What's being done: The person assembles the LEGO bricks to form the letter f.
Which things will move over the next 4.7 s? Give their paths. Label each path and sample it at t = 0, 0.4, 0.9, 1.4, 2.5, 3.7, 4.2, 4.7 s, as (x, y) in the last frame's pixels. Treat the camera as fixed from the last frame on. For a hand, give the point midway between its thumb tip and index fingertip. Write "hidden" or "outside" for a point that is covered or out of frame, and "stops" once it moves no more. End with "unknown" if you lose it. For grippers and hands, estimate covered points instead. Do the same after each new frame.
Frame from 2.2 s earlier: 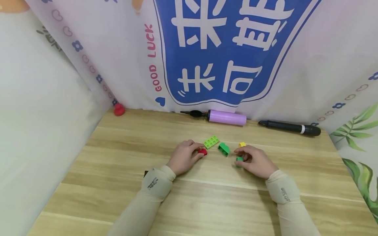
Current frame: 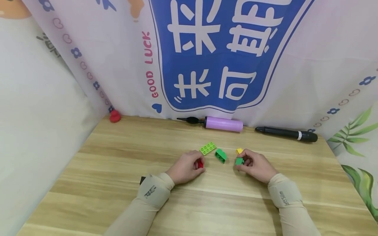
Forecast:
small green LEGO brick: (239, 161) (239, 161) (238, 152) (228, 150) (221, 150) (215, 151) (206, 159) (206, 161)
right hand: (231, 163) (231, 162) (229, 150) (220, 151) (214, 151) (211, 152) (202, 159) (200, 161)

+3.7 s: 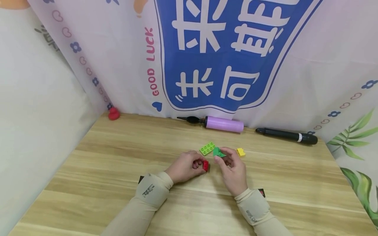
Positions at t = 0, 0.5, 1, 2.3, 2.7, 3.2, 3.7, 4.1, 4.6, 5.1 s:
small green LEGO brick: (217, 151) (207, 159) (207, 162) stops
right hand: (212, 153) (202, 159) (201, 161) (200, 165) stops

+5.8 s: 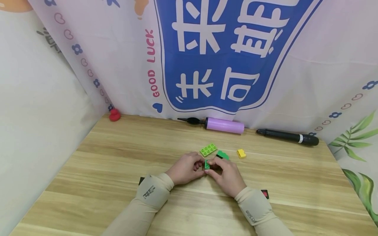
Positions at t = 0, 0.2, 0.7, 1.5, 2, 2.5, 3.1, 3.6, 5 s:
left hand: (201, 169) (201, 168) (200, 167) (198, 161) (198, 154) (197, 150) (197, 152) (197, 147) (202, 151)
right hand: (201, 168) (201, 168) (201, 168) (201, 168) (201, 168) (201, 168) (201, 168) (201, 168) (211, 151)

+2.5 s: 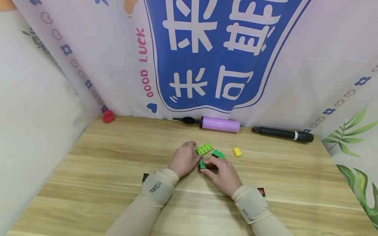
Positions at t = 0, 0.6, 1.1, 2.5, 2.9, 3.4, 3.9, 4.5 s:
lime green LEGO plate: (204, 149) (204, 149) (202, 144) (209, 151) (208, 155) (208, 156) (207, 160) (206, 162)
left hand: (193, 150) (193, 152) (192, 147) (197, 151) (198, 152) (197, 156) (197, 159) (196, 161)
right hand: (196, 168) (196, 168) (196, 168) (206, 150) (204, 155) (204, 157) (202, 161) (201, 162)

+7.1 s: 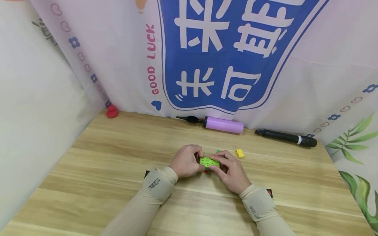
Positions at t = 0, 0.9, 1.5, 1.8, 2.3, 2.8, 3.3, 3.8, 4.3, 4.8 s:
right hand: (204, 162) (205, 161) (225, 149) (232, 149) (232, 150) (234, 154) (234, 155) (230, 154) (232, 149) (232, 148)

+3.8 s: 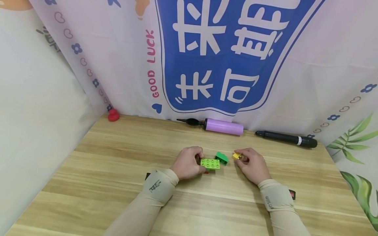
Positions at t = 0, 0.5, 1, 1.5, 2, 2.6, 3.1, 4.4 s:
small yellow LEGO brick: (237, 156) (239, 152) (240, 151) (237, 148) (221, 153) (212, 156) stops
right hand: (230, 155) (232, 150) (232, 149) (231, 148) (215, 152) (206, 157) stops

